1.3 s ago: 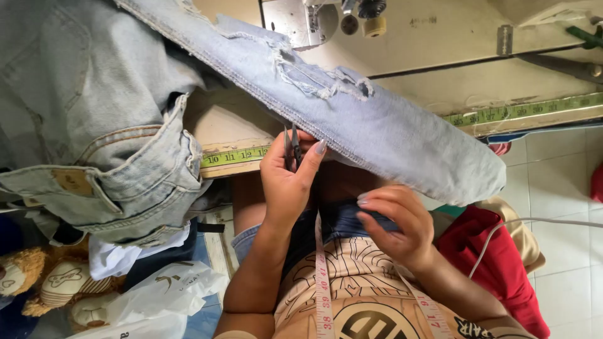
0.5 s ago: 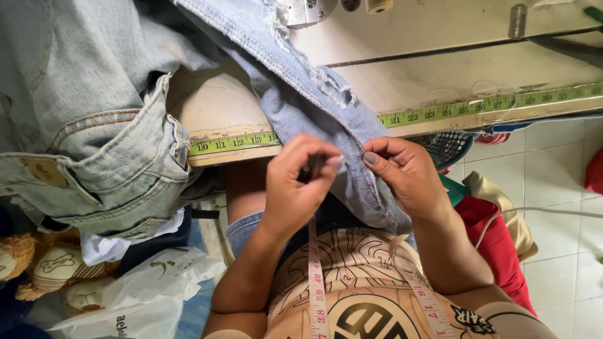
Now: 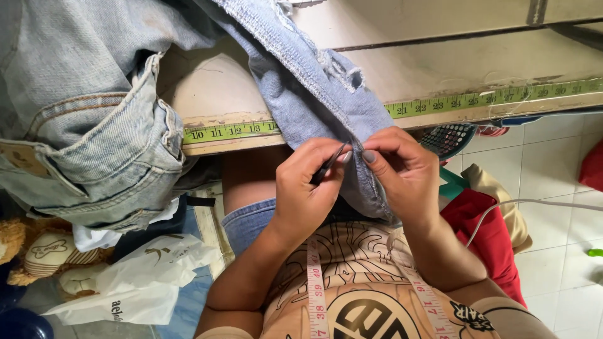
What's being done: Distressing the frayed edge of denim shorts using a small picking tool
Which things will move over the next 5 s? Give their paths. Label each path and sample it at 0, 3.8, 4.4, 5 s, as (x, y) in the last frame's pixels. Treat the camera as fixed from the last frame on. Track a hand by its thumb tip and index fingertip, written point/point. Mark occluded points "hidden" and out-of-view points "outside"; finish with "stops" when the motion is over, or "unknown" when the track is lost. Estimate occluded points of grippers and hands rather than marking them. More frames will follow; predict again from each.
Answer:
light blue ripped denim jeans: (306, 89) (241, 50) (265, 59) (281, 72)
small black thread snips: (326, 165) (102, 240) outside (258, 142)
left hand: (343, 155)/(351, 151) (115, 181)/(64, 158) outside (288, 117)/(263, 87)
right hand: (360, 149)/(362, 148) (368, 114)/(361, 109) (352, 133)/(342, 122) (347, 157)/(353, 150)

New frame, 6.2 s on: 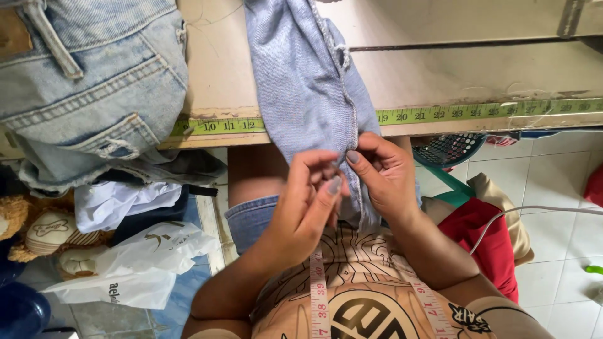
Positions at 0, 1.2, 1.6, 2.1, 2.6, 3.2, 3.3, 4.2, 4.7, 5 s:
light blue ripped denim jeans: (306, 80) (306, 93) (303, 92) (303, 87) (302, 86) (300, 84) (301, 83) (298, 64) (301, 91) (298, 94)
small black thread snips: (334, 169) (327, 167) (322, 177) (324, 168) (320, 172) (320, 166) (319, 163) (284, 109) (309, 167) (317, 170)
left hand: (334, 182)/(338, 155) (320, 165)/(326, 159) (317, 162)/(324, 163) (319, 149)/(317, 156) (314, 147)/(315, 155) (309, 141)/(310, 144) (311, 139)/(307, 140) (281, 120)/(280, 94) (299, 163)/(309, 157) (308, 163)/(316, 162)
right hand: (350, 152)/(349, 147) (333, 152)/(335, 149) (331, 152)/(332, 149) (328, 153)/(329, 150) (331, 156)/(330, 145) (331, 158)/(330, 148) (331, 156)/(330, 147) (316, 156)/(326, 130) (338, 142)/(333, 130) (333, 149)/(330, 135)

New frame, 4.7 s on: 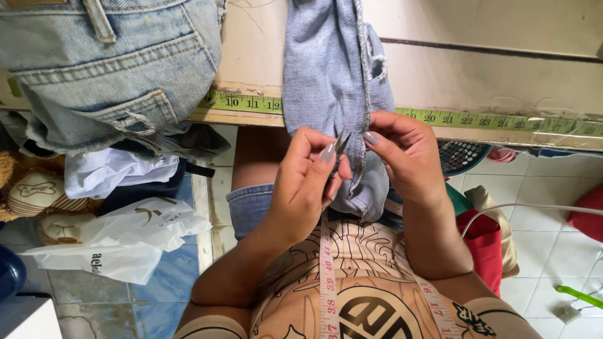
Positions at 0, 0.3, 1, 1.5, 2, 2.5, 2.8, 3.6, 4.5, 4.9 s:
light blue ripped denim jeans: (334, 75) (332, 78) (332, 80) (332, 82) (329, 81) (329, 81) (330, 81) (322, 79) stops
small black thread snips: (337, 155) (344, 160) (342, 173) (340, 174) (337, 171) (337, 171) (338, 166) (324, 163) (331, 169) (328, 156)
left hand: (328, 150)/(338, 145) (337, 151)/(343, 151) (337, 160)/(344, 160) (334, 162)/(341, 160) (328, 154)/(337, 157) (327, 155)/(335, 156) (328, 149)/(334, 152) (317, 148)/(322, 145) (324, 150)/(330, 155) (319, 139)/(326, 144)
right hand: (366, 134)/(361, 120) (360, 141)/(358, 126) (357, 151)/(362, 125) (359, 147)/(365, 123) (354, 145)/(361, 122) (355, 146)/(361, 123) (353, 145)/(359, 123) (342, 141)/(346, 124) (344, 141)/(346, 125) (343, 143)/(344, 129)

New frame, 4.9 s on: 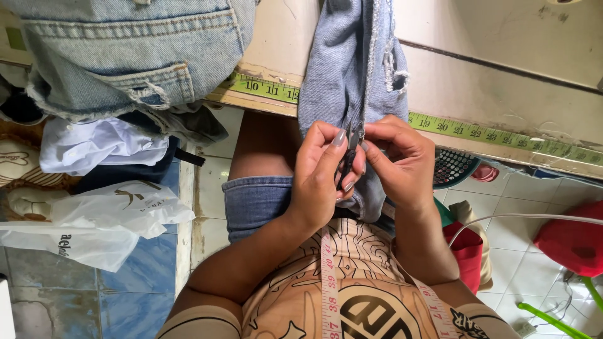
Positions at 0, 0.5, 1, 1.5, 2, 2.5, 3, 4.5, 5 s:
light blue ripped denim jeans: (349, 75) (349, 71) (348, 66) (345, 75) (344, 70) (345, 64) (367, 66) (343, 62) (343, 64)
small black thread snips: (349, 153) (305, 87) (350, 137) (351, 144) (347, 144) (349, 122) (325, 60) (347, 130) (346, 136)
left hand: (342, 134)/(347, 140) (298, 74)/(302, 90) (344, 125)/(348, 127) (348, 140)/(352, 145) (345, 116)/(344, 130) (338, 95)/(338, 110) (350, 57)/(359, 27) (339, 118)/(348, 124) (337, 119)/(348, 125)
right hand: (360, 142)/(363, 128) (357, 148)/(352, 142) (361, 133)/(363, 125) (359, 134)/(362, 127) (355, 135)/(362, 132) (354, 133)/(360, 133) (364, 131)/(385, 107) (358, 119)/(365, 102) (358, 119)/(366, 101)

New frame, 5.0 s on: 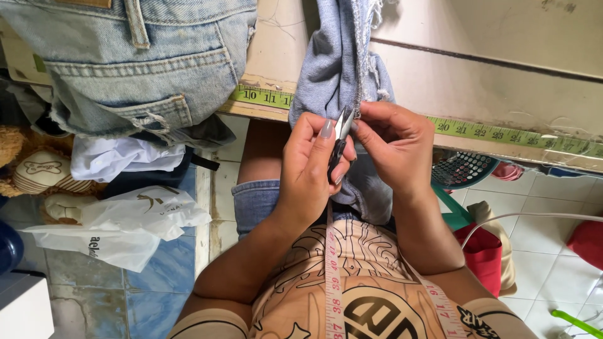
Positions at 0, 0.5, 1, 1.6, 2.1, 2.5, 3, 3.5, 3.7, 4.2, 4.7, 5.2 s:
light blue ripped denim jeans: (337, 71) (338, 67) (342, 69) (336, 68) (335, 66) (334, 65) (333, 60) (335, 52) (336, 45) (334, 32) (339, 34) (334, 34)
small black thread snips: (339, 141) (342, 128) (272, 61) (333, 148) (337, 145) (333, 146) (332, 134) (303, 121) (260, 93) (333, 134) (338, 125) (336, 128)
left hand: (329, 125)/(341, 131) (330, 105)/(340, 119) (248, 43)/(265, 65) (323, 134)/(332, 136) (325, 134)/(335, 138) (323, 126)/(333, 134) (318, 111)/(330, 121) (283, 101)/(299, 108) (232, 70)/(254, 68) (322, 118)/(330, 125) (330, 114)/(337, 121) (327, 111)/(334, 118)
right hand: (355, 124)/(361, 106) (353, 121)/(358, 109) (346, 136)/(343, 126) (351, 119)/(351, 108) (348, 119)/(349, 107) (342, 121)/(343, 107) (346, 118)/(346, 107) (343, 129)/(342, 120) (346, 125)/(345, 116) (347, 103)/(349, 90) (349, 109)/(352, 89) (349, 109)/(353, 87)

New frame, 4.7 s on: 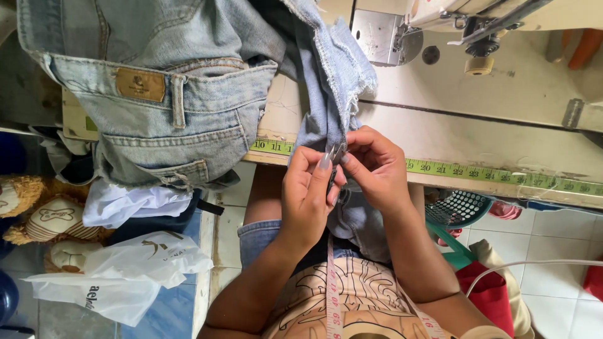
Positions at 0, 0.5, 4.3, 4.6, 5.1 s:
right hand: (341, 155)/(343, 139) (342, 155)/(344, 138) (346, 148)/(349, 131) stops

